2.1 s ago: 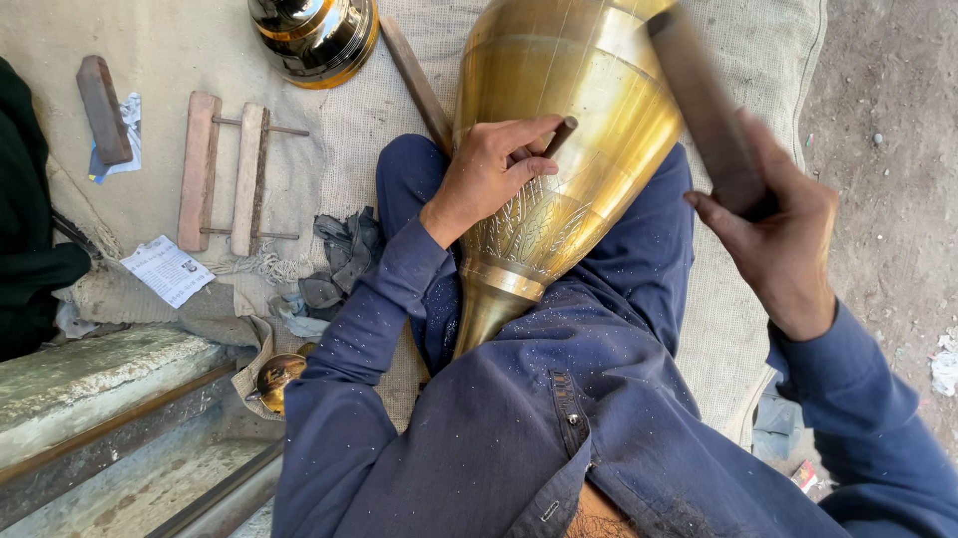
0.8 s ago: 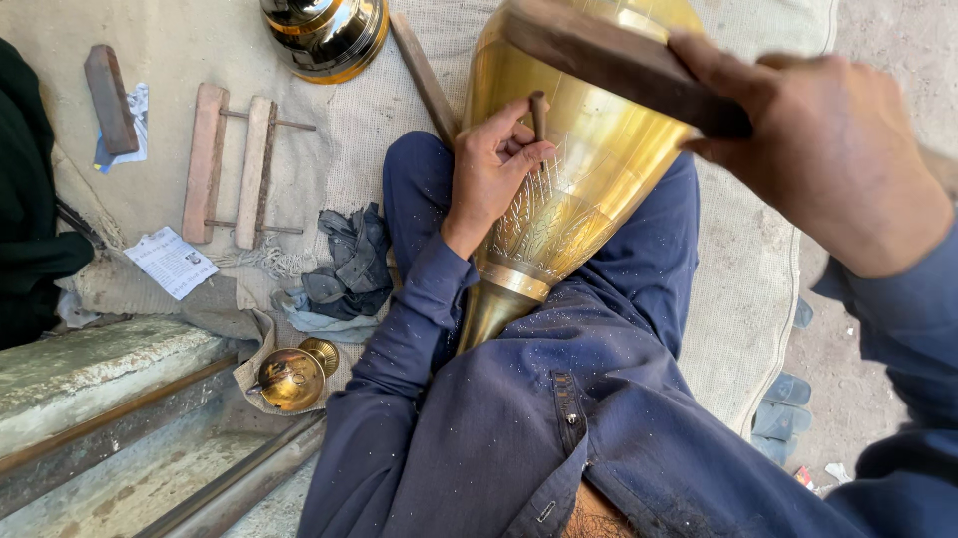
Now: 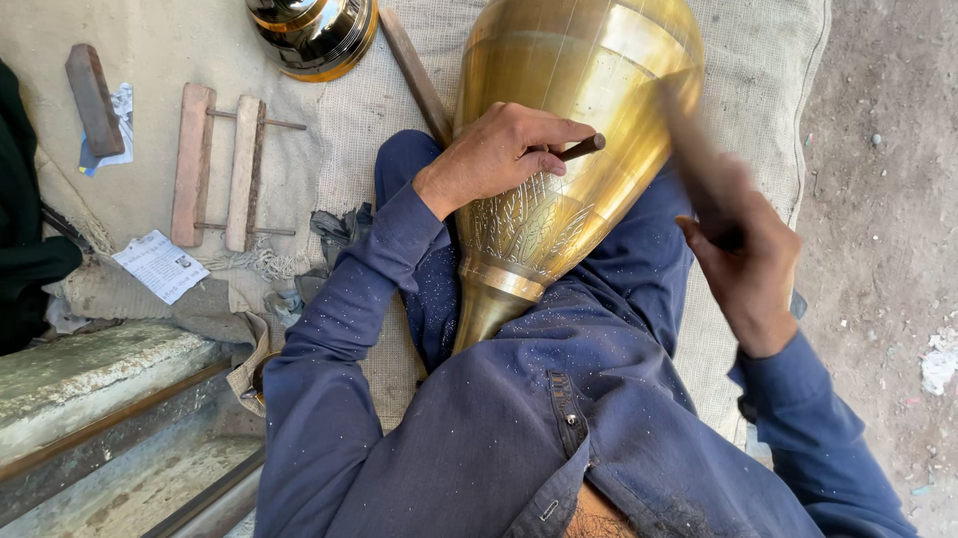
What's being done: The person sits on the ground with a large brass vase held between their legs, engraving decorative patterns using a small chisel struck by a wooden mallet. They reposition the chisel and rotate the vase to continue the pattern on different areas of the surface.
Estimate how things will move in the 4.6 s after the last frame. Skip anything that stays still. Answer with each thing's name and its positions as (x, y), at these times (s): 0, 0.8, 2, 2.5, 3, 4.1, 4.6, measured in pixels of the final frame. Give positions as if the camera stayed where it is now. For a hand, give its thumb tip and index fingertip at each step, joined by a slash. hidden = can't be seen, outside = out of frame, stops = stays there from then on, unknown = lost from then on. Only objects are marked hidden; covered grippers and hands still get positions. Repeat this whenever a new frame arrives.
small metal chisel: (578, 149) (584, 170) (515, 157) (518, 158) (570, 156) (582, 152) (519, 142)
long dark wooden mallet stick: (708, 179) (677, 219) (733, 180) (690, 148) (714, 211) (708, 187) (731, 162)
left hand: (565, 173)/(598, 132) (577, 191)/(608, 153) (539, 171)/(514, 140) (540, 175)/(512, 141) (570, 181)/(578, 134) (572, 175)/(595, 131) (541, 157)/(517, 126)
right hand: (676, 228)/(721, 171) (652, 255)/(709, 193) (680, 197)/(679, 118) (650, 170)/(624, 96) (695, 255)/(709, 165) (679, 238)/(730, 163) (668, 186)/(658, 97)

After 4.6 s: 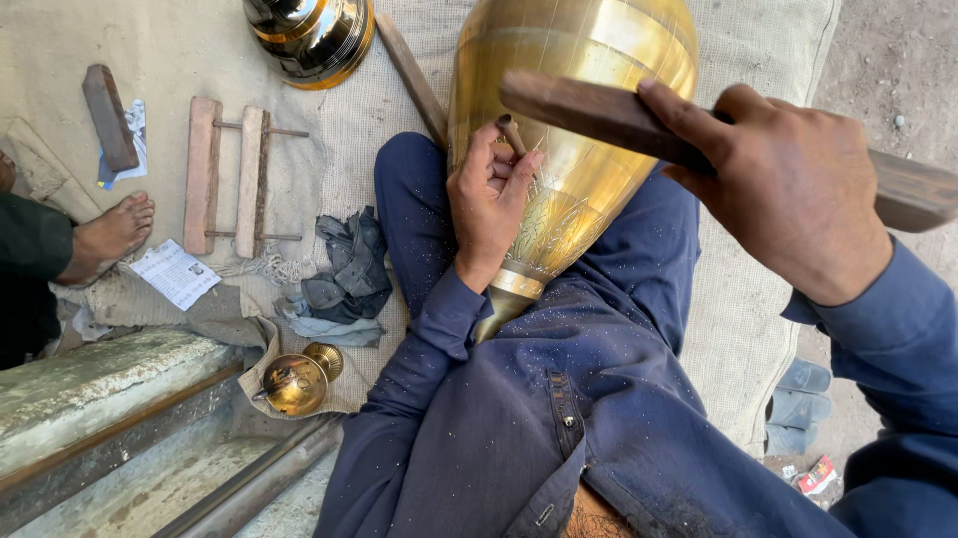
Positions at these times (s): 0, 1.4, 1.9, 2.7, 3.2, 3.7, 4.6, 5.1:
small metal chisel: (515, 139) (585, 154) (584, 148) (504, 130) (522, 125) (575, 126) (585, 135) (548, 105)
long dark wooden mallet stick: (726, 149) (664, 206) (694, 189) (721, 96) (713, 90) (719, 180) (695, 182) (700, 73)
left hand: (537, 153)/(512, 124) (570, 169)/(608, 135) (569, 169)/(600, 128) (528, 142)/(501, 114) (542, 141)/(517, 98) (572, 154)/(584, 103) (570, 153)/(601, 115) (557, 131)/(548, 78)
right hand: (664, 177)/(648, 87) (656, 249)/(694, 184) (670, 240)/(726, 173) (654, 122)/(626, 23) (661, 118)/(637, 26) (696, 239)/(716, 139) (665, 225)/(720, 155) (679, 137)/(687, 41)

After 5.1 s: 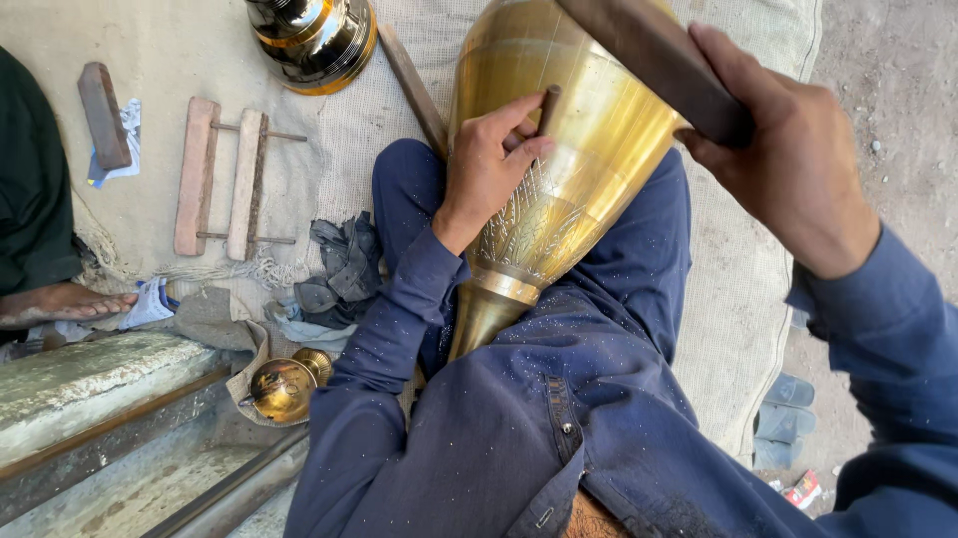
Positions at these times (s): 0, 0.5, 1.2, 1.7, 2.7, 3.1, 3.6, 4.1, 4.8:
small metal chisel: (546, 115) (502, 124) (541, 120) (508, 135) (537, 153) (582, 162) (585, 169) (578, 153) (589, 165)
long dark wooden mallet stick: (696, 87) (647, 57) (722, 124) (688, 209) (726, 168) (705, 211) (685, 231) (668, 222) (726, 215)
left hand: (555, 141)/(547, 90) (528, 133)/(498, 109) (556, 140)/(544, 90) (529, 148)/(505, 116) (549, 172)/(531, 124) (577, 183)/(599, 140) (567, 190)/(602, 148) (567, 177)/(598, 134) (576, 184)/(614, 146)
right hand: (675, 148)/(684, 56) (617, 92)/(585, 11) (695, 166)/(681, 73) (669, 238)/(689, 155) (675, 197)/(665, 108) (676, 261)/(705, 173) (662, 271)/(707, 208) (644, 259)/(702, 189) (669, 240)/(722, 196)

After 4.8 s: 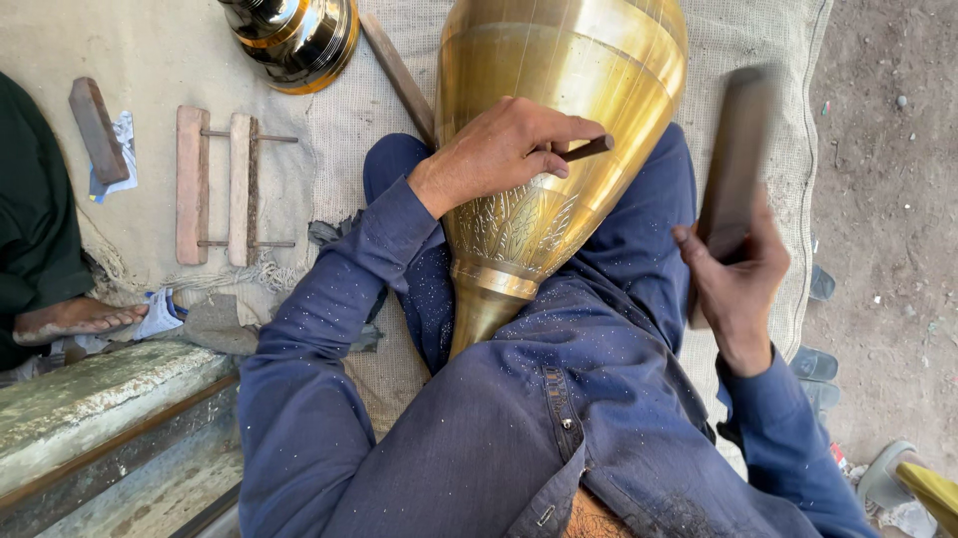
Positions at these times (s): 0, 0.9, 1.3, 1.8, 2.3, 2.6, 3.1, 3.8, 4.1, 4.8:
small metal chisel: (584, 149) (496, 146) (504, 136) (538, 123) (493, 130) (493, 133) (530, 107) (581, 135) (582, 130) (495, 110)
long dark wooden mallet stick: (730, 194) (656, 109) (699, 115) (706, 123) (728, 102) (686, 93) (713, 107) (704, 180) (732, 162) (713, 130)
left hand: (571, 171)/(608, 128) (521, 151)/(485, 122) (526, 152)/(499, 118) (552, 151)/(541, 96) (518, 139)/(481, 108) (521, 137)/(478, 111) (549, 130)/(531, 75) (569, 155)/(603, 109) (569, 157)/(598, 110) (522, 123)/(488, 86)
right hand: (671, 223)/(726, 175) (620, 149)/(598, 45) (656, 109)/(595, 51) (665, 176)/(673, 54) (655, 101)/(614, 33) (616, 103)/(523, 46) (660, 145)/(644, 51) (668, 224)/(735, 156) (678, 202)/(735, 142) (662, 146)/(654, 70)

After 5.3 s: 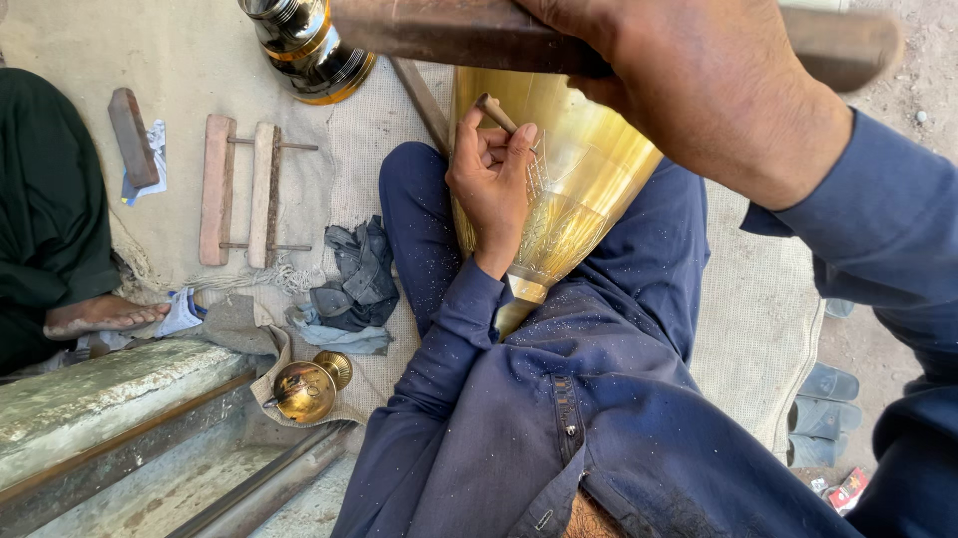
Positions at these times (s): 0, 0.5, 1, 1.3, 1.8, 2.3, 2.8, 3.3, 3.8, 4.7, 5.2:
small metal chisel: (501, 118) (543, 105) (583, 115) (587, 125) (572, 104) (416, 151) (423, 164) (431, 159) stops
long dark wooden mallet stick: (614, 33) (713, 83) (711, 141) (735, 156) (739, 162) (701, 239) (663, 229) (673, 225) (694, 236) (712, 248) (685, 234)
left hand: (531, 120)/(493, 89) (563, 124)/(551, 62) (577, 140)/(603, 86) (580, 149)/(611, 103) (571, 133)/(580, 76) (437, 138)/(416, 117) (441, 151)/(420, 129) (446, 151)/(430, 130) (447, 152)/(433, 128) (454, 155)/(442, 138) (451, 152)/(442, 135)
right hand: (581, 79)/(541, 11) (701, 126)/(691, 36) (688, 203)/(745, 110) (694, 197)/(776, 135) (711, 195)/(721, 107) (677, 228)/(693, 219) (646, 198)/(659, 201) (659, 183)/(669, 191) (678, 202)/(688, 212) (702, 240)/(708, 238) outside/(663, 21)

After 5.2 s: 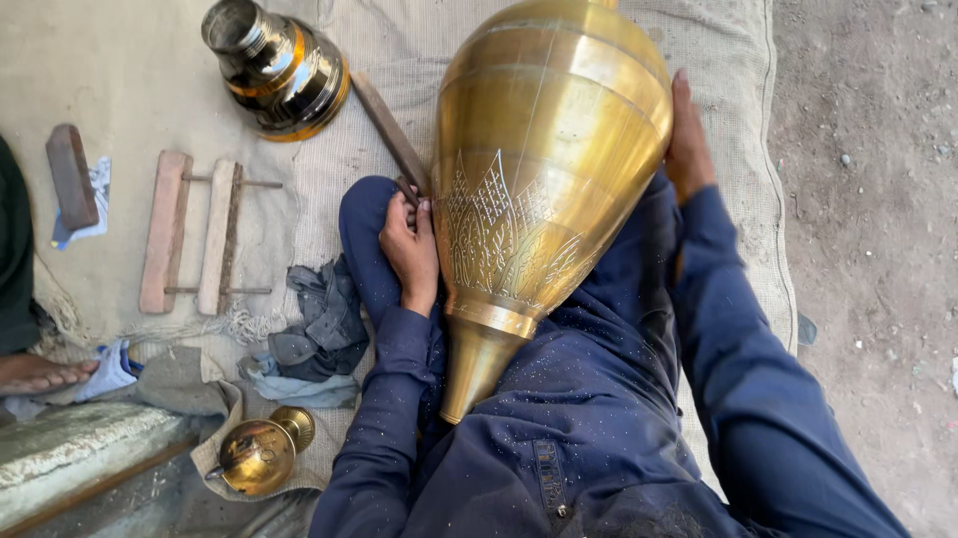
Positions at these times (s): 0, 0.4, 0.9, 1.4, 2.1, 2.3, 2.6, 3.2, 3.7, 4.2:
small metal chisel: (409, 193) (419, 208) (428, 215) (668, 220) (617, 192) (598, 189) (592, 186) (584, 190) (586, 203) (587, 218)
left hand: (424, 187)/(415, 171) (422, 213)/(409, 188) (437, 225)/(424, 209) (562, 288)/(550, 284) (569, 289)/(554, 283) (571, 287)/(554, 283) (569, 290)/(555, 285) stops
right hand: (676, 26)/(624, 65) (670, 14)/(617, 55) (624, 214)/(638, 183) (646, 220)/(641, 210) (599, 191)/(612, 176) (579, 189)/(591, 174) (573, 185)/(588, 175) (564, 188)/(579, 180) (565, 202)/(579, 192) (566, 218)/(580, 206)

